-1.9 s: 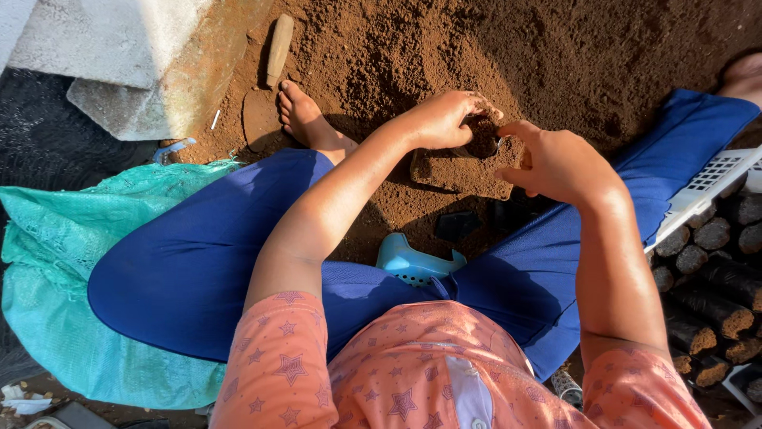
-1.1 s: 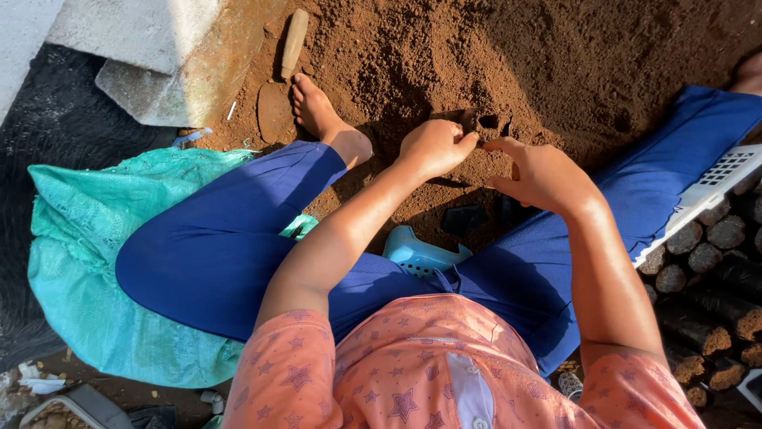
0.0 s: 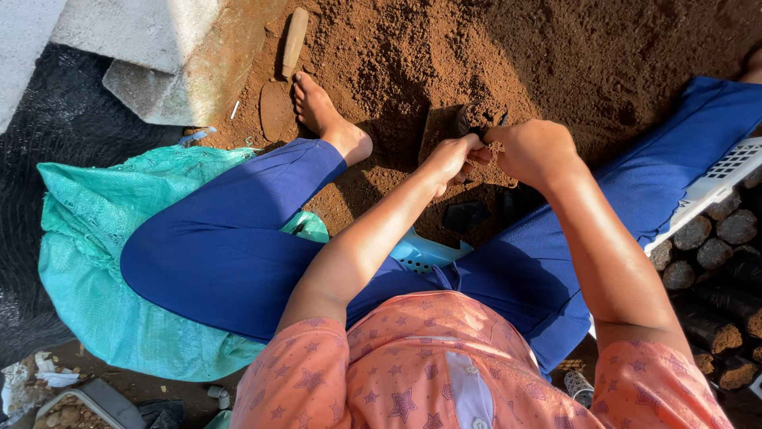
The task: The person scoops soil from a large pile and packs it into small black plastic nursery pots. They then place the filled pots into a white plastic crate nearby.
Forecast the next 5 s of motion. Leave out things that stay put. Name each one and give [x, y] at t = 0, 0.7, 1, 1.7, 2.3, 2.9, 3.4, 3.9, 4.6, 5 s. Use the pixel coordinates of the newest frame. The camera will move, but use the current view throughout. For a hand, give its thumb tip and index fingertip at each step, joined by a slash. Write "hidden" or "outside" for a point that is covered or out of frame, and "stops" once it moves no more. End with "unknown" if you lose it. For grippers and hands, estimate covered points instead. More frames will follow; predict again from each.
black plastic nursery pot: [479, 126] [486, 133] [490, 126] [479, 135] [484, 125] [486, 124] [471, 130] [482, 140] [475, 145] [476, 152]
left hand: [478, 142]/[486, 158] [472, 115]/[463, 116] [471, 116]/[466, 119] [457, 109]/[447, 124] [485, 137]/[488, 120] [465, 133]/[466, 103] [438, 117]/[435, 120] [463, 141]/[448, 147] [459, 130]/[452, 138] [457, 131]/[447, 147]
right hand: [506, 158]/[496, 144] [501, 128]/[513, 142] [514, 118]/[521, 137] [515, 53]/[538, 45] [581, 40]/[558, 44] [552, 65]/[542, 87] [492, 120]/[496, 132] [512, 125]/[518, 138] [500, 134]/[509, 151] [514, 134]/[514, 153]

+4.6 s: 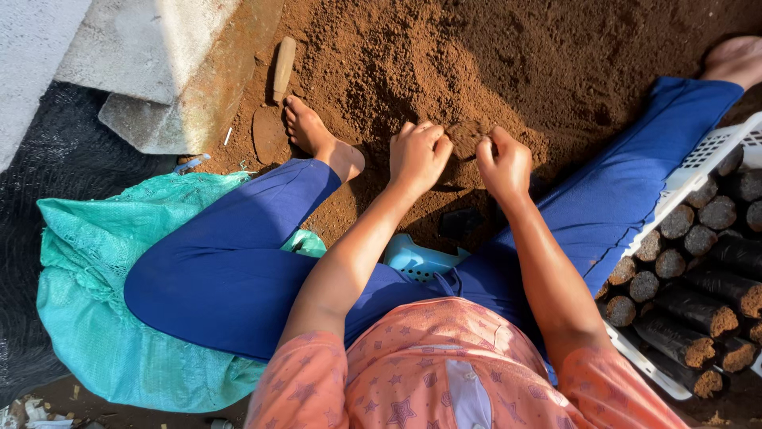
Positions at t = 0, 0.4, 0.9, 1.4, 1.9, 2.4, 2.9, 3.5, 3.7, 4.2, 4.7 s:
black plastic nursery pot: [464, 151] [466, 158] [467, 160] [699, 192] outside outside hidden hidden hidden hidden hidden
black plastic nursery pot: hidden hidden hidden hidden hidden hidden hidden hidden hidden [527, 171] [480, 137]
left hand: [448, 137]/[441, 146] [446, 139]/[437, 155] [462, 148]/[449, 156] [490, 158]/[478, 166] [486, 162]/[476, 172] [490, 166]/[476, 176] [484, 171]/[467, 179] [473, 149]/[460, 158] [465, 144]/[457, 147] [473, 155]/[462, 146] [485, 144]/[478, 136]
right hand: [487, 138]/[497, 154] [501, 138]/[502, 156] [494, 155]/[502, 160] [741, 219]/[752, 204] outside outside [752, 252]/[752, 249] unknown

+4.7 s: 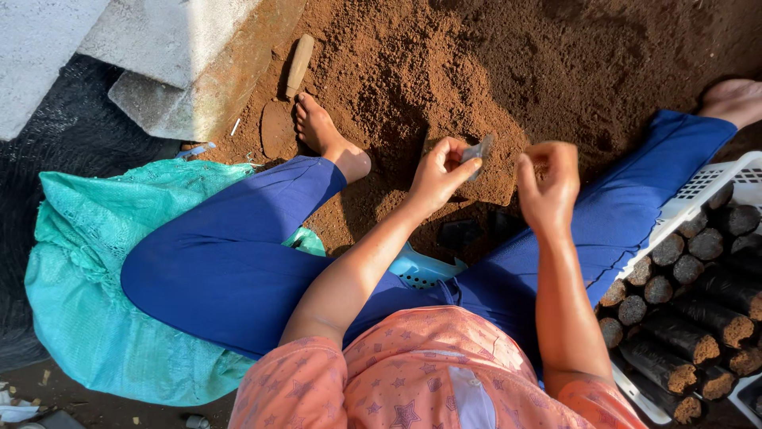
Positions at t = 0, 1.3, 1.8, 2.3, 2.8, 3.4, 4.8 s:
black plastic nursery pot: [475, 156] [492, 151] [494, 144] [493, 149] [483, 135] [503, 132] [488, 133]
left hand: [479, 164]/[473, 155] [472, 155]/[462, 144] [478, 141]/[462, 139] [471, 143]/[458, 150] [473, 135]/[471, 141] [482, 135]/[471, 126] [466, 140]/[489, 126]
right hand: [518, 156]/[530, 149] [508, 164]/[531, 145] [507, 143]/[529, 154] [506, 147]/[529, 163] [499, 165]/[515, 152] [518, 140]/[533, 133] [635, 100]/[621, 103]

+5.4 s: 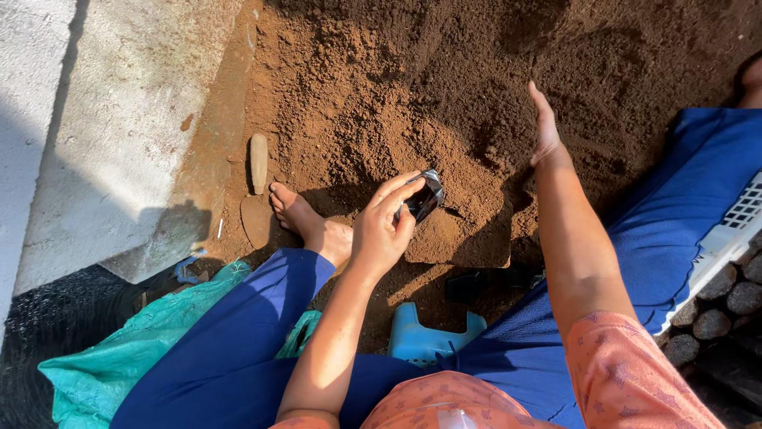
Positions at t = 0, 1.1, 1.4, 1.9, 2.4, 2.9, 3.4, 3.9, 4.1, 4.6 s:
black plastic nursery pot: [424, 197] [432, 178] [431, 185] [422, 255] [394, 273] [402, 269] [436, 221] [436, 214] [434, 217] [432, 211]
left hand: [405, 208]/[421, 180] [412, 189]/[415, 175] [419, 199]/[429, 163] [409, 228]/[424, 229] [373, 277]/[388, 255] [386, 263]/[405, 233] [422, 229]/[437, 207] [416, 225]/[438, 198] [415, 222]/[438, 202] [416, 214]/[422, 203]
right hand: [528, 83]/[540, 91] [456, 139]/[446, 138] [442, 205]/[436, 186] [435, 268]/[438, 260] [408, 299]/[413, 287] [435, 193]/[433, 170] [443, 140]/[475, 110] [490, 133]/[475, 133] [485, 141]/[466, 145] [433, 161]/[440, 175]

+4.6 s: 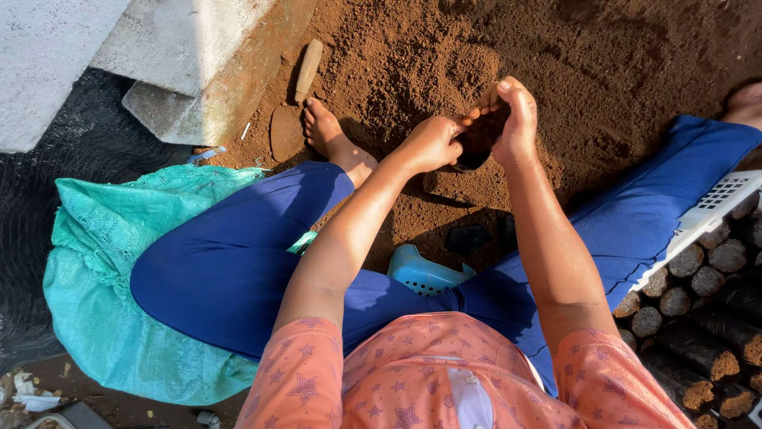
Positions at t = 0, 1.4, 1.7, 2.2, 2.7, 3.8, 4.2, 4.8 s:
black plastic nursery pot: [473, 149] [482, 167] [479, 162] [482, 161] [491, 159] [494, 183] [497, 201] [483, 174]
left hand: [458, 147]/[465, 140] [432, 135]/[475, 140] [425, 125]/[470, 136] [430, 127]/[472, 130] [431, 133]/[476, 111] [441, 143]/[493, 152] [446, 155]/[459, 155] [390, 91]/[407, 89]
right hand: [504, 84]/[502, 104] [491, 161]/[489, 160] [488, 165]/[494, 168] [503, 148]/[497, 154] [501, 149]/[507, 149] [513, 184]/[525, 184] [506, 193]/[514, 191] [524, 110]/[515, 117]

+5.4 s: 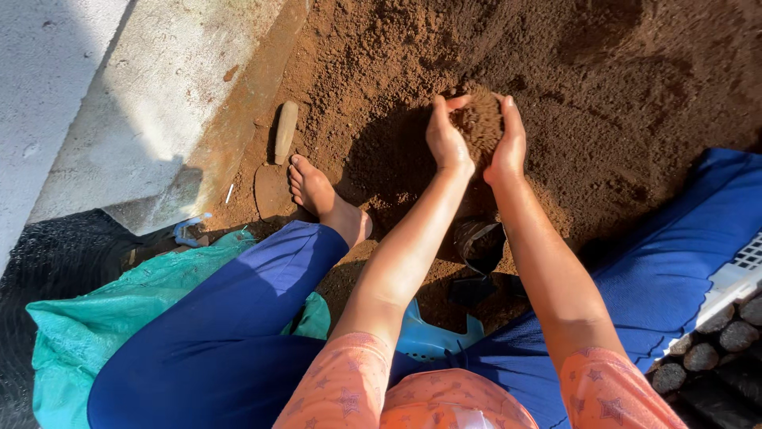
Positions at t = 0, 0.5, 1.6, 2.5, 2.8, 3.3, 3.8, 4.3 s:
black plastic nursery pot: [480, 243] [480, 243] [475, 232] [467, 233] [464, 234] [469, 231] [473, 231] [464, 246]
left hand: [433, 101]/[459, 103] [479, 161]/[478, 163] [456, 232]/[457, 219] [451, 230]/[463, 206] [446, 232]/[465, 210] [450, 231]/[460, 210] [451, 227]/[438, 213] [452, 226]/[440, 235]
right hand: [512, 102]/[492, 97] [587, 141]/[561, 125] [522, 202]/[513, 204] [492, 271]/[488, 243] [479, 257]/[495, 253] [479, 260]/[486, 228] [478, 291]/[478, 234] [465, 286]/[462, 239]

